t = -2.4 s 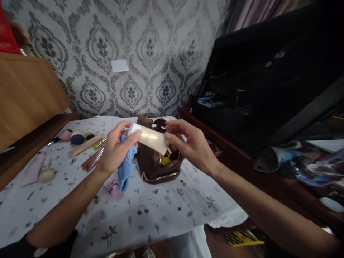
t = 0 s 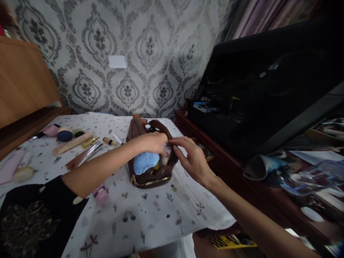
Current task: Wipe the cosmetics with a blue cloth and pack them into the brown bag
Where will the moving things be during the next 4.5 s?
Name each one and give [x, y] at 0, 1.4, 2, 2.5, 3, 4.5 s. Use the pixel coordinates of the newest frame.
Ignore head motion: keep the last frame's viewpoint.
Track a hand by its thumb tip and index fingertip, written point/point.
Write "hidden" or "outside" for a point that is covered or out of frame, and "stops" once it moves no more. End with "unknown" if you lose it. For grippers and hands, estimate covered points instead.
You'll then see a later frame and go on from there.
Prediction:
blue cloth: [146, 163] hidden hidden [112, 218] [94, 185] [71, 149]
brown cosmetics bag: [153, 159] [155, 153] [157, 151] [154, 152] stops
left hand: [166, 156]/[164, 151] [148, 174]/[157, 165] [148, 177]/[155, 168] [113, 211]/[121, 202] [103, 164]/[104, 164] [73, 133]/[61, 130]
right hand: [175, 146]/[168, 145] [176, 181]/[169, 178] [176, 189]/[169, 175] [138, 198]/[126, 194] [94, 198]/[94, 191] [107, 176]/[103, 177]

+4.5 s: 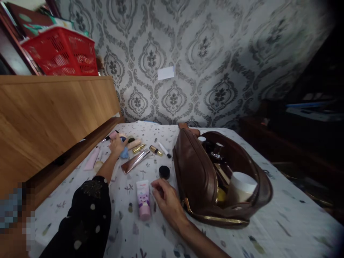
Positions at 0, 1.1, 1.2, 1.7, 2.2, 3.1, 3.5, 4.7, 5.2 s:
blue cloth: [124, 153] [110, 147] [110, 147] [108, 147] [107, 190] [145, 202] [138, 195] [148, 180] [152, 179]
pink jar: [113, 135] [115, 134] [116, 134] [108, 132] [123, 164] [156, 181] [151, 192] [153, 188] [155, 189]
beige jar with navy lid: [123, 138] [117, 143] stops
left hand: [127, 139]/[120, 136] [119, 136]/[115, 135] [119, 137]/[115, 135] [113, 132]/[106, 132] [128, 170]/[122, 160] [162, 173]/[162, 177] [148, 162]/[149, 168] [152, 179]/[158, 175] [150, 177]/[156, 178]
right hand: [155, 190]/[151, 189] [155, 190]/[150, 192] [155, 190]/[150, 192] [154, 191]/[150, 192] [153, 191]/[150, 193] [149, 195]/[151, 175] [145, 204]/[146, 181] [158, 182]/[153, 185] [155, 187]/[154, 185]

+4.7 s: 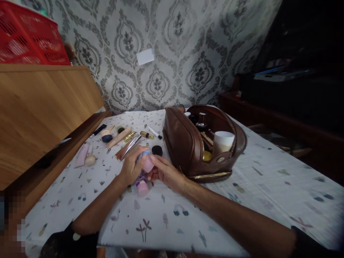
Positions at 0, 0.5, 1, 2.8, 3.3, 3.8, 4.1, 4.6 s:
blue cloth: [142, 157] [145, 155] [140, 154] hidden hidden hidden [182, 155] [182, 155]
pink jar: [148, 163] [149, 163] [148, 159] [147, 167] [149, 166] [255, 110] [256, 109] [215, 119]
left hand: [145, 155]/[151, 152] [143, 153]/[149, 154] [140, 149]/[146, 146] unknown
right hand: [151, 156]/[148, 162] [149, 160]/[148, 162] [151, 158]/[151, 157] [151, 170]/[145, 160] [144, 179]/[147, 149] [236, 128]/[252, 95] [244, 120]/[255, 96] [215, 127]/[212, 121]

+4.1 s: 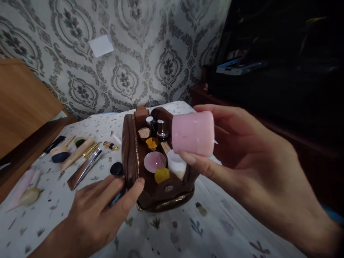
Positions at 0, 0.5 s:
pink jar: [193, 134] [159, 139]
right hand: [179, 151]/[192, 113] [157, 151]/[155, 142]

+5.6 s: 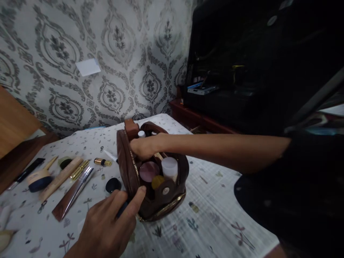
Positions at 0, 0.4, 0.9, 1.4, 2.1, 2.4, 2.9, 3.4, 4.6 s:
blue cloth: [121, 209] [122, 207] [121, 209] [95, 204] [74, 200] [68, 199] [60, 200] [51, 198] [18, 197]
metallic rose-gold tube: [73, 193] [73, 193] [73, 193] [73, 193] [74, 185] [72, 186] [62, 202] [56, 203] [49, 204]
slim beige makeup tube: [51, 163] [51, 163] [51, 163] [51, 163] [51, 163] [51, 163] [51, 163] [51, 163] [32, 172]
left hand: [128, 206]/[142, 190] [127, 206]/[142, 189] [130, 207]/[143, 190] [123, 212]/[134, 190] [71, 197]/[72, 192] [71, 198]/[71, 192] [64, 193]/[65, 194] [51, 195]/[55, 192] [22, 175]/[17, 188]
right hand: [138, 158]/[137, 163] [147, 156]/[143, 159] [149, 159]/[145, 164] [142, 169]/[129, 164] outside [80, 231]/[73, 226] [89, 217]/[86, 220] [90, 216]/[85, 220] [97, 216]/[86, 220]

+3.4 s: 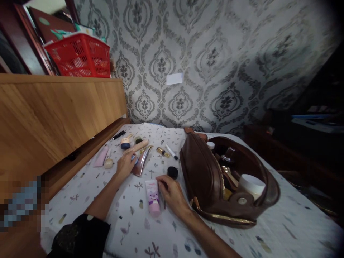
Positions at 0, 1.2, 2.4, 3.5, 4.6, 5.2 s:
blue cloth: [133, 157] [117, 147] [157, 187] [139, 173] [153, 177] [154, 176]
slim beige makeup tube: [130, 136] [124, 137] [169, 165] [152, 177] [158, 182] [158, 180]
left hand: [135, 155]/[135, 155] [122, 136]/[118, 142] [163, 182]/[166, 179] [146, 160]/[146, 164] [156, 173]/[155, 176] [156, 174]/[157, 176]
right hand: [160, 182]/[155, 182] [161, 185]/[154, 183] [167, 175]/[163, 183] [154, 186]/[158, 190] [158, 186]/[157, 183] [156, 184]/[158, 181]

